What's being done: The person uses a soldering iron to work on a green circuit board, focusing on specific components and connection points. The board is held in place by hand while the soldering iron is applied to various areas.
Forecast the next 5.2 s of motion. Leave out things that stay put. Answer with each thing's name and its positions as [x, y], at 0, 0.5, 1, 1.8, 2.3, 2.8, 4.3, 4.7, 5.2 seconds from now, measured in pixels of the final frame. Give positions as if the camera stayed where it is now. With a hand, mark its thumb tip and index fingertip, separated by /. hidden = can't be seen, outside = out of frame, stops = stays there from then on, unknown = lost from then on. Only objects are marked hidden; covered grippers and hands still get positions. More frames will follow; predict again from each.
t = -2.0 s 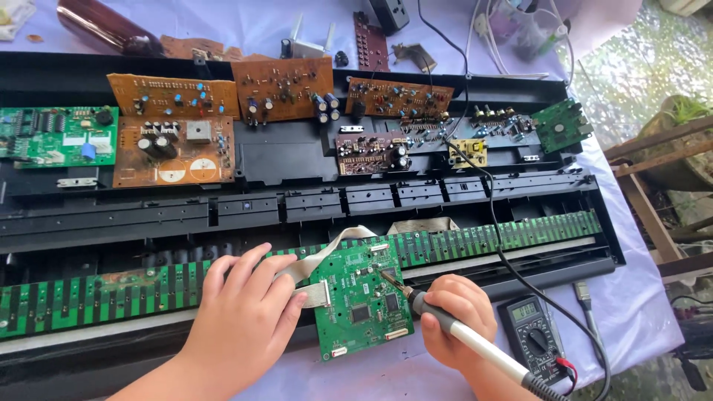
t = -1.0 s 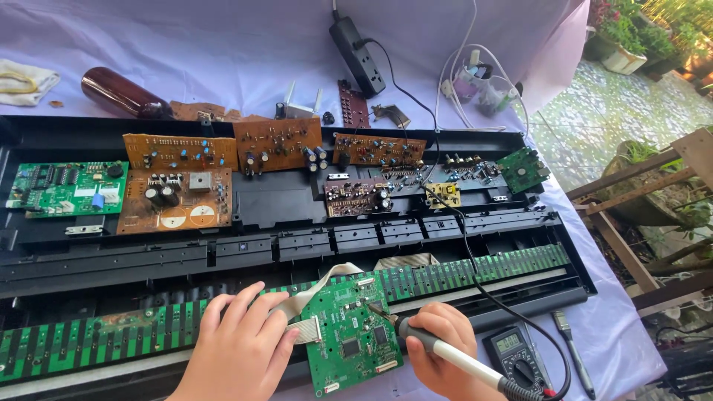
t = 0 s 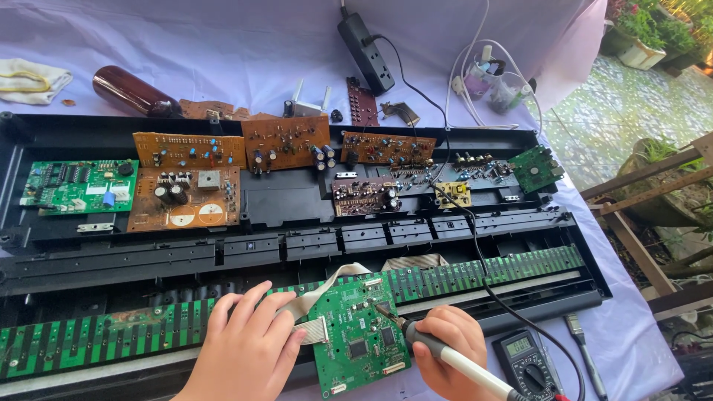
white and grey soldering iron: [452, 358] [451, 360] [448, 370] stops
right hand: [418, 345]/[420, 328] [417, 350]/[419, 331] [415, 360]/[417, 339] [410, 357]/[414, 336] stops

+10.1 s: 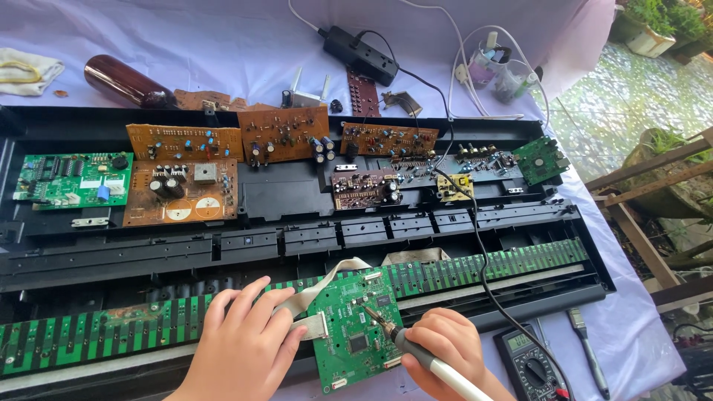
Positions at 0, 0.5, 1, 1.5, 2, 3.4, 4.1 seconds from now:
white and grey soldering iron: [440, 369] [440, 369] [437, 373] [432, 376] [432, 375] [451, 350] [448, 354]
left hand: [300, 329]/[286, 321] [301, 330]/[287, 325] stops
right hand: [405, 359]/[409, 334] [404, 360]/[409, 335] [402, 365]/[408, 340] [398, 367]/[403, 342] [397, 364]/[403, 340] [414, 335]/[407, 320] [410, 340]/[405, 322]

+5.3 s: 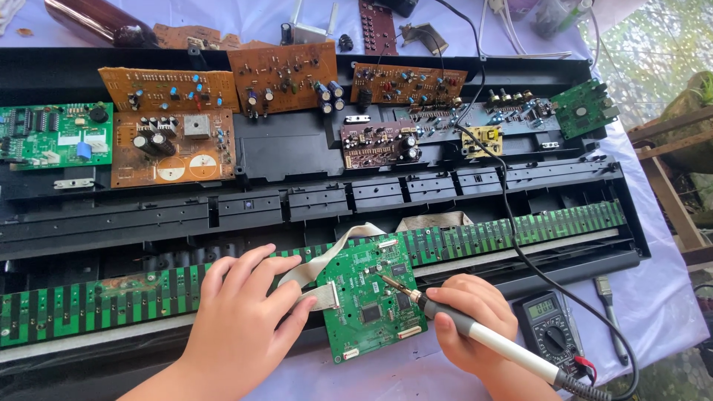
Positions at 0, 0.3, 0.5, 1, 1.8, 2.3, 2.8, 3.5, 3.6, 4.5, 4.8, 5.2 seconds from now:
white and grey soldering iron: [479, 333] [477, 335] [474, 338] [485, 323] [489, 320] [507, 326] stops
right hand: [440, 315]/[432, 295] [433, 317]/[428, 296] [432, 320]/[427, 299] [441, 305]/[431, 287] [444, 302]/[436, 284] [467, 307]/[455, 298] [462, 307]/[452, 298] stops

